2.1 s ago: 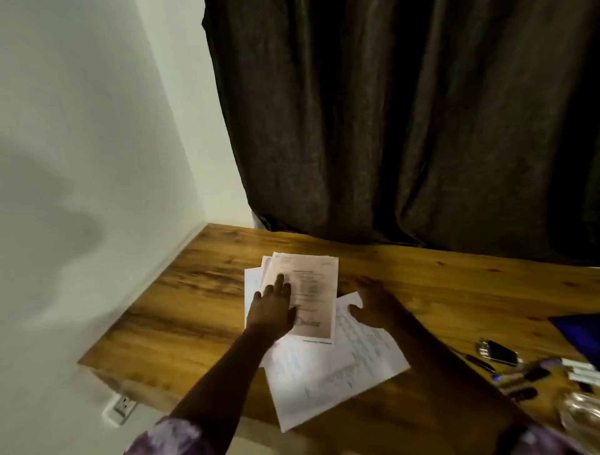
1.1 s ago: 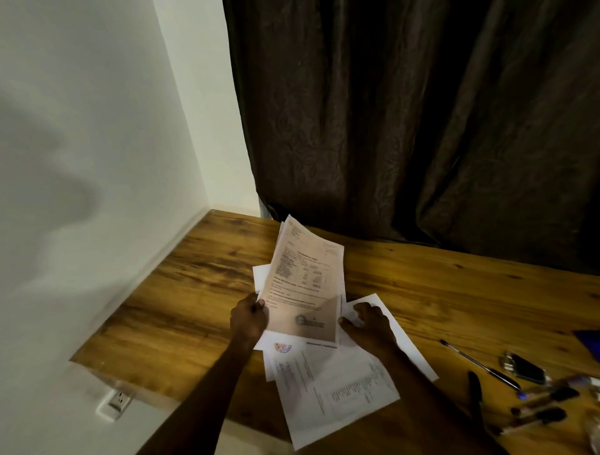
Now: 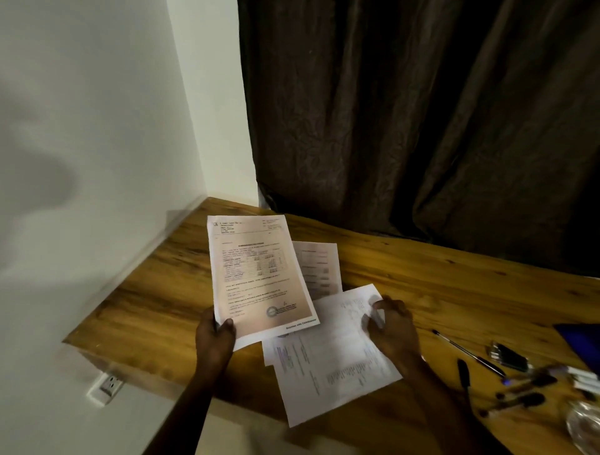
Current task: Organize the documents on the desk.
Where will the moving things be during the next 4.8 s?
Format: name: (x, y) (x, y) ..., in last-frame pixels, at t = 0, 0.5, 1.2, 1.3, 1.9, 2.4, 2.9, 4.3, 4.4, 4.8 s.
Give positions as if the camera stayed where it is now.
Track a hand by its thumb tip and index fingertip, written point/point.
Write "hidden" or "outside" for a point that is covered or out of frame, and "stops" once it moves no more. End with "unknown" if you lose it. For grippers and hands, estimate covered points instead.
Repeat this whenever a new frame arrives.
pink letter with table and round stamp: (258, 277) (264, 279) (265, 279) (265, 279) (265, 278) (274, 278) (250, 257) (186, 241) (179, 235) (200, 232)
white form with round seal: (333, 355) (335, 355) (338, 351) (340, 347) (403, 270) (332, 305) (307, 315) (250, 288) (237, 288) (240, 298)
left hand: (230, 321)/(224, 307) (234, 326)/(228, 310) (234, 324)/(228, 309) (233, 324)/(228, 309) (234, 326)/(228, 309) (264, 334)/(261, 320) (276, 342)/(277, 324) (235, 319)/(234, 326) (216, 318)/(215, 325) (211, 326)/(213, 320)
right hand: (365, 316)/(374, 303) (382, 338)/(405, 321) (383, 338)/(400, 325) (387, 336)/(399, 323) (430, 299)/(431, 291) (336, 338)/(339, 339) (311, 359)/(318, 349) (334, 334)/(325, 349) (337, 332)/(327, 356) (333, 329)/(353, 315)

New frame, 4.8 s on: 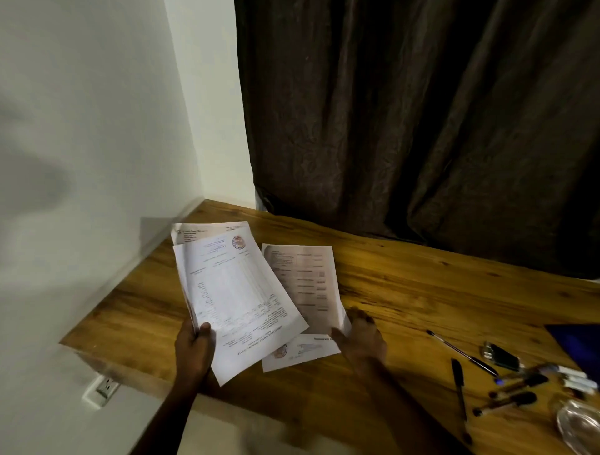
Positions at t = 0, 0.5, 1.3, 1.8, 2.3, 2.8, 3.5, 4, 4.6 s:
pink letter with table and round stamp: (197, 233) (198, 231) (207, 234) (207, 235) (206, 236) (208, 238) (201, 238) (207, 237) (211, 256)
white form with round seal: (236, 298) (237, 299) (245, 305) (248, 306) (246, 307) (233, 318) (226, 308) (225, 308) (227, 299)
pink statement with rows of text: (305, 286) (313, 286) (363, 280) (331, 284) (333, 285) (304, 311) (288, 303) (279, 306) (279, 306)
left hand: (208, 327)/(209, 320) (208, 327)/(208, 319) (214, 326)/(210, 319) (228, 324)/(221, 320) (226, 323)/(220, 319) (230, 324)/(226, 321) (226, 323)/(224, 316) (226, 321)/(225, 314) (230, 321)/(230, 314)
right hand: (329, 329)/(348, 315) (353, 321)/(352, 321) (403, 326)/(407, 326) (374, 325)/(375, 322) (383, 323)/(383, 321) (365, 316)/(363, 315) (331, 338)/(338, 325) (322, 343)/(327, 330) (318, 348)/(319, 340)

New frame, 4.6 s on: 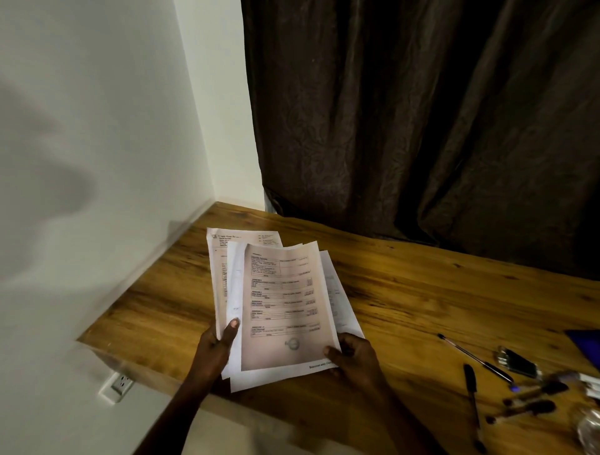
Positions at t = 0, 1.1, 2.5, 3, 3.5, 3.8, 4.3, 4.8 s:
pink letter with table and round stamp: (219, 258) (209, 256) (235, 259) (234, 265) (215, 260) (164, 263) (182, 262) (187, 257)
white form with round seal: (235, 300) (316, 275) (331, 288) (286, 314) (271, 306) (234, 292) (245, 295) (249, 299)
pink statement with rows of text: (286, 308) (273, 306) (272, 314) (244, 283) hidden hidden hidden hidden
white form with round seal: (341, 300) (341, 300) (341, 300) (341, 300) (341, 300) (341, 300) (319, 302) (358, 277)
left hand: (238, 322)/(238, 314) (234, 329)/(234, 319) (239, 327)/(241, 318) (238, 312)/(245, 318) (235, 322)/(231, 319) (208, 323)/(207, 317) (215, 323)/(213, 315) (220, 322)/(218, 317)
right hand: (325, 350)/(327, 342) (331, 338)/(330, 341) (351, 329)/(347, 326) (323, 346)/(322, 343) (341, 332)/(342, 329) (337, 333)/(365, 324) (356, 329)/(358, 328) (393, 322)/(393, 316)

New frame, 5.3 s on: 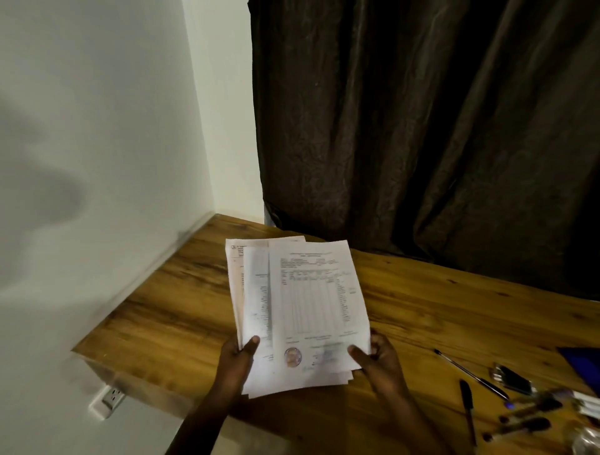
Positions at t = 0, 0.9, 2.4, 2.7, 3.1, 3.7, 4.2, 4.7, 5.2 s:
pink letter with table and round stamp: (235, 277) (267, 278) (246, 278) (313, 309) (327, 322) (329, 274) (334, 284) (331, 281) (339, 287)
white form with round seal: (258, 305) (378, 303) (424, 288) (392, 290) (387, 294) (412, 260) hidden hidden hidden
white form with round seal: (317, 310) (333, 322) (373, 318) (378, 308) (362, 243) (384, 211) (386, 223) hidden hidden
left hand: (259, 338)/(258, 334) (283, 342)/(276, 331) (227, 303)/(239, 302) (272, 310)/(282, 315) (291, 317)/(294, 319) (288, 293)/(289, 281) (301, 311)/(300, 306) (299, 305)/(301, 297) (313, 313)/(307, 299)
right hand: (349, 349)/(358, 340) (358, 342)/(358, 327) (388, 334)/(396, 320) (360, 337)/(367, 320) (357, 346)/(356, 329) (363, 312)/(368, 296) (355, 324)/(360, 314) (358, 319)/(360, 310) (357, 318)/(364, 299)

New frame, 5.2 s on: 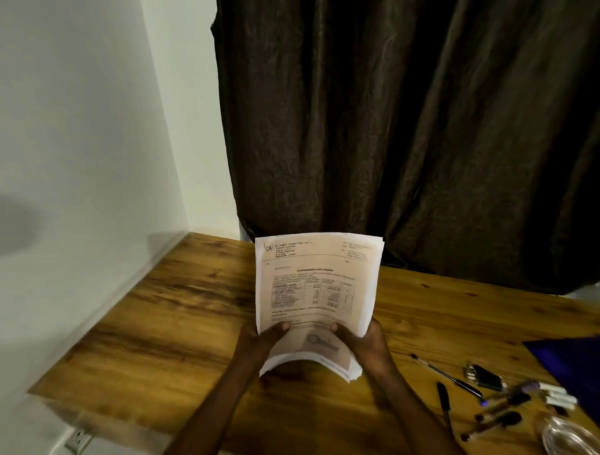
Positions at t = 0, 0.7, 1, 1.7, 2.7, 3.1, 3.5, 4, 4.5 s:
pink letter with table and round stamp: (314, 300) (314, 303) (310, 299) (311, 300) (315, 315) (305, 314) (310, 310) (306, 328) (305, 277)
left hand: (290, 328)/(283, 314) (281, 327)/(280, 318) (289, 324)/(283, 310) (289, 342)/(285, 324) (261, 289)/(262, 282) (267, 330)/(259, 318) (271, 334)/(267, 327) (255, 311)/(253, 314) (272, 284)/(271, 271)
right hand: (333, 330)/(339, 309) (349, 324)/(350, 315) (350, 322)/(346, 310) (341, 339)/(340, 327) (368, 313)/(369, 308) (356, 335)/(357, 327) (356, 338)/(356, 330) (343, 307)/(359, 270) (349, 273)/(344, 268)

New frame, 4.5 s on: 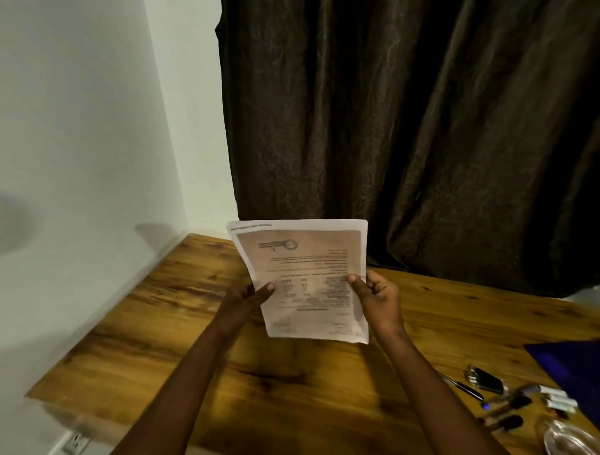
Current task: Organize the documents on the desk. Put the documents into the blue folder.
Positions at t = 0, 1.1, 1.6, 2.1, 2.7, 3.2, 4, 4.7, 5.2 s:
pink letter with table and round stamp: (307, 280) (349, 304) (494, 357) outside outside outside outside outside outside
blue plastic folder: (572, 371) (572, 371) (572, 371) (572, 371) outside outside outside outside outside
left hand: (275, 286)/(273, 273) (320, 325)/(323, 322) (455, 348)/(457, 342) (597, 394)/outside outside (599, 395)/(598, 358) (573, 378)/(568, 358) (573, 405)/(555, 384) (580, 401)/(562, 359)
right hand: (352, 276)/(348, 271) (386, 312)/(381, 307) (544, 382)/(532, 373) outside outside outside outside outside outside

